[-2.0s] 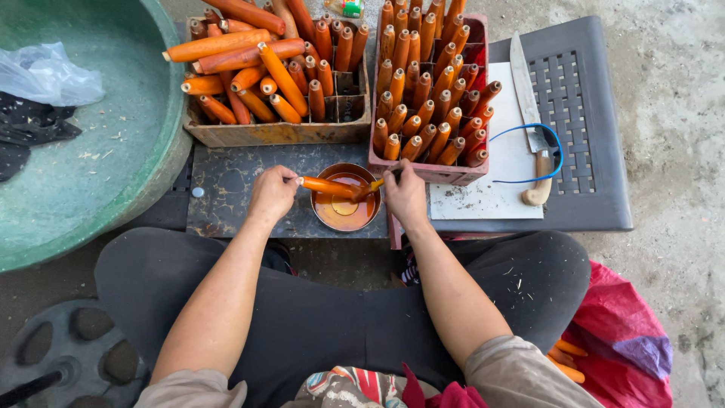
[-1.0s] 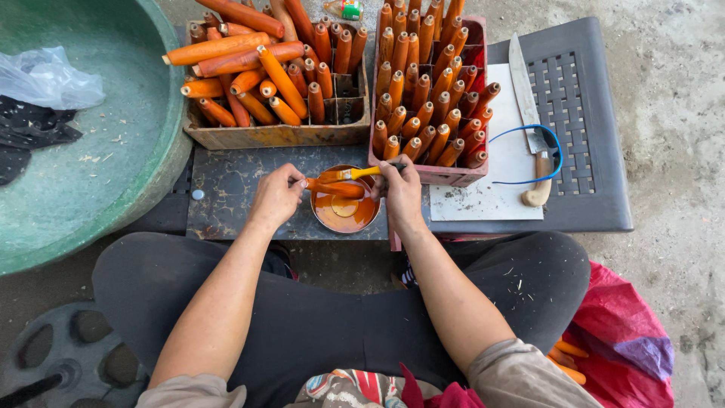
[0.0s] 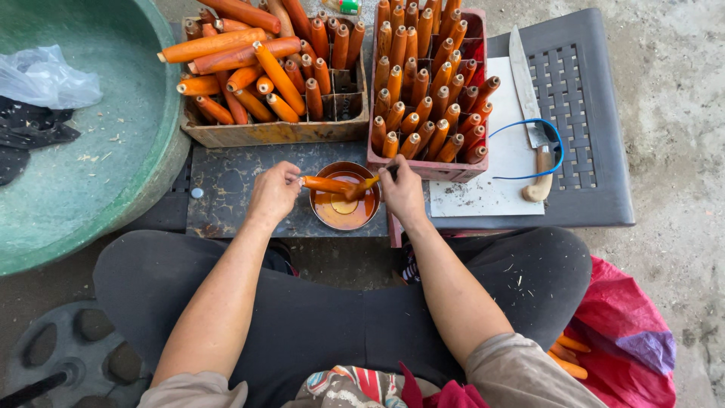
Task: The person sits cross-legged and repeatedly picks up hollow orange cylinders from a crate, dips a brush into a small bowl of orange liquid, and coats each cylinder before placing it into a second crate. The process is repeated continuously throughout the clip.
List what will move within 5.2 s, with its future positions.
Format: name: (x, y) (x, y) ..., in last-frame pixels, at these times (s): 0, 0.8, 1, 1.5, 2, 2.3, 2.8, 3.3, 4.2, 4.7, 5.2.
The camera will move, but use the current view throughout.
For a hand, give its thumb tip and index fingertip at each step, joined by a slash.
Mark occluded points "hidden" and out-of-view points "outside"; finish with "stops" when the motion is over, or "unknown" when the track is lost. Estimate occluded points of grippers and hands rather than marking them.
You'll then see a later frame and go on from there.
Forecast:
yellow-handled paintbrush: (369, 182) (366, 172) (361, 171) (361, 176) (360, 179) (371, 187) (368, 189) (358, 172) (362, 168) (357, 173) (376, 188)

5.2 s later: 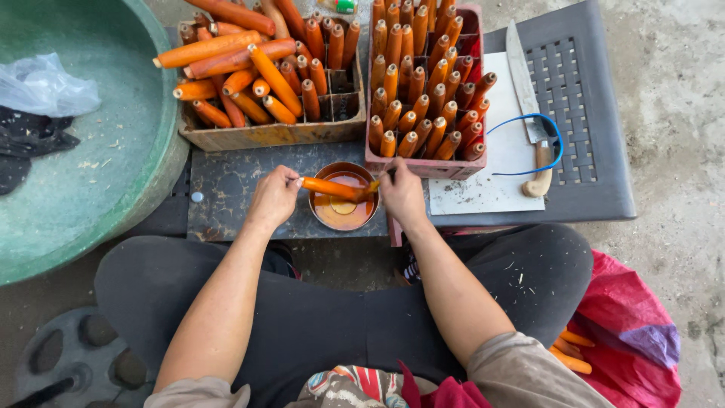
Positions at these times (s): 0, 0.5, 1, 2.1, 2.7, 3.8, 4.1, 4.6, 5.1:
yellow-handled paintbrush: (374, 186) (375, 185) hidden (360, 200) (358, 195) (365, 180) (363, 174) (345, 175) (342, 181)
orange wooden cylinder: (331, 188) (341, 140) (506, 27) hidden hidden hidden hidden hidden hidden
orange wooden cylinder: (207, 50) (207, 50) (207, 50) (207, 50) (224, 57) (316, 190) (325, 187) stops
left hand: (299, 180)/(294, 179) (315, 125)/(308, 120) outside (253, 46)/(240, 34) (181, 62)/(169, 64) (291, 179)/(290, 178) (293, 183)/(289, 182) stops
right hand: (382, 172)/(387, 171) (376, 182)/(382, 173) (381, 182)/(387, 178) (366, 183)/(372, 179) (367, 181)/(371, 181) (367, 179)/(373, 175) (372, 167)/(377, 171) (373, 165)/(370, 168) (364, 170)/(362, 172)

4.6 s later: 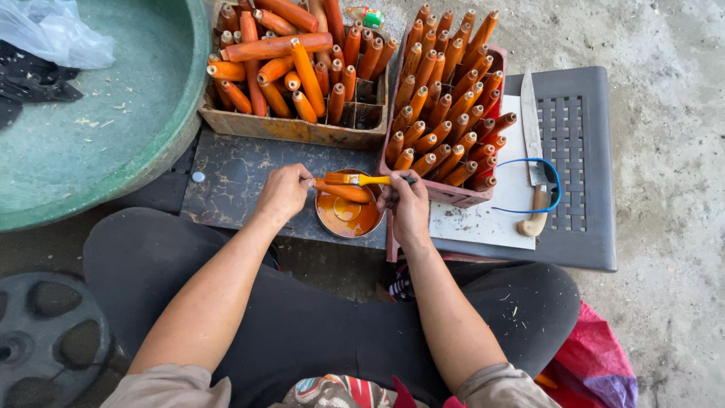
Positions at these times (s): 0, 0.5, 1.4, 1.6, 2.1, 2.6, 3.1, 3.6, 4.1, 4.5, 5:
yellow-handled paintbrush: (367, 179) (361, 185) (375, 188) (374, 182) (359, 184) (365, 191) (373, 202) (376, 185) (362, 181) (374, 194) (377, 190)
right hand: (397, 175)/(393, 178) (384, 179)/(382, 180) (385, 183)/(389, 185) (398, 175)/(397, 178) (385, 177)/(384, 179) (387, 182)/(386, 185) (377, 191)/(386, 189) (392, 177)/(392, 179) (390, 175)/(388, 178) (392, 181)/(393, 186) (388, 182)/(392, 184)

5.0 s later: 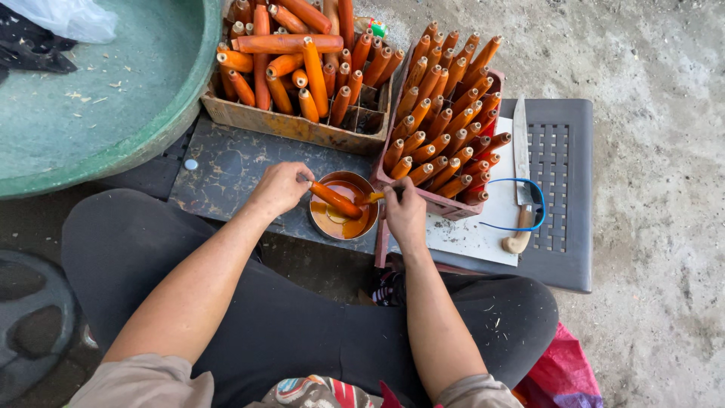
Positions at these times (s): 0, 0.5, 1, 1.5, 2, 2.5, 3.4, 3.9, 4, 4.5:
yellow-handled paintbrush: (376, 196) (367, 185) (361, 192) (378, 213) hidden hidden (373, 210) (372, 214) (373, 214) (377, 199)
orange wooden cylinder: (335, 201) (333, 203) (332, 203) (343, 198) (500, 102) (538, 105) hidden hidden hidden hidden
reddish-orange wooden cylinder: (288, 44) (288, 44) (288, 44) (288, 44) (288, 44) (288, 44) (288, 44) (288, 44) (304, 50) (297, 32)
left hand: (308, 183)/(311, 178) (309, 181)/(307, 170) (308, 182)/(307, 173) (327, 177)/(324, 173) (489, 71)/(490, 57) (553, 81)/(550, 76) outside (255, 47)/(252, 46) (258, 44)/(256, 36) (261, 4)/outside
right hand: (387, 189)/(391, 191) (394, 181)/(393, 184) (383, 186)/(383, 187) (385, 196)/(394, 193) (392, 205)/(397, 201) (401, 203)/(402, 200) (381, 195)/(384, 196) (383, 199)/(388, 199) (387, 199)/(392, 199) (393, 192)/(392, 196)

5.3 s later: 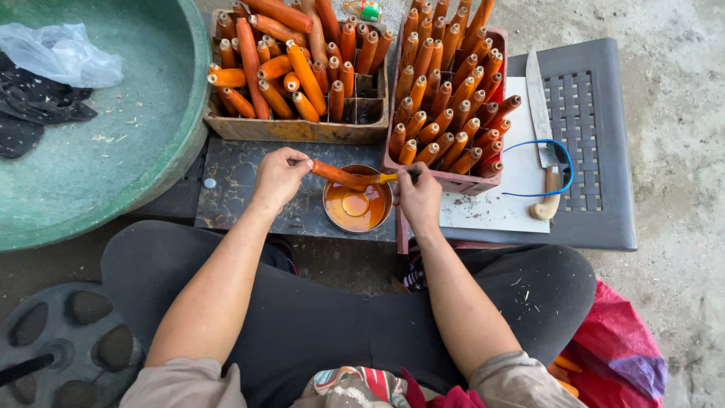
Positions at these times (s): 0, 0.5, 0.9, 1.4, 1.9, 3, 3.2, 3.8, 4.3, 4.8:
yellow-handled paintbrush: (384, 178) (370, 171) (367, 173) (371, 179) (386, 187) (369, 170) (365, 171) (380, 186) stops
reddish-orange wooden cylinder: (339, 176) (350, 183) (349, 185) (348, 186) (339, 181) (349, 187) stops
right hand: (402, 171)/(402, 174) (398, 165)/(393, 168) (395, 167)/(390, 170) (393, 171)/(390, 175) (395, 173)/(400, 174) (400, 164)/(396, 167) (395, 166)/(392, 169) (397, 173)/(396, 177) (388, 182)/(394, 178) (398, 171)/(399, 175)

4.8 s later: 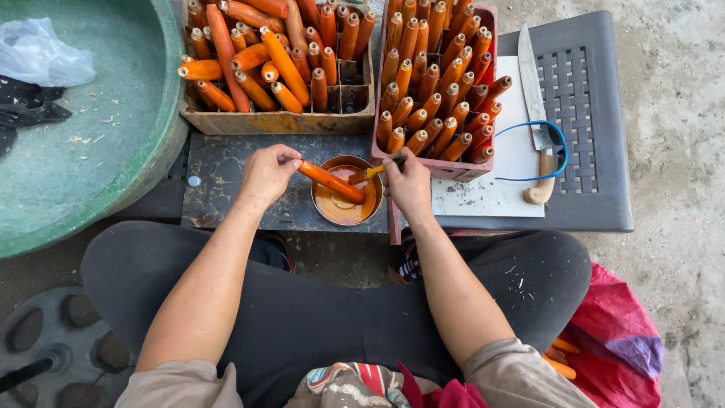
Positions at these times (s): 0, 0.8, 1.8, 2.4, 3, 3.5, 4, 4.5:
yellow-handled paintbrush: (372, 172) (354, 163) (373, 181) (368, 165) (354, 164) (355, 163) (365, 176) (374, 181)
right hand: (386, 160)/(387, 165) (382, 154)/(379, 158) (376, 171)/(384, 167) (393, 153)/(391, 157) (384, 156)/(379, 158) (386, 155)/(381, 158) (383, 164)/(382, 168) (379, 166)/(386, 162)

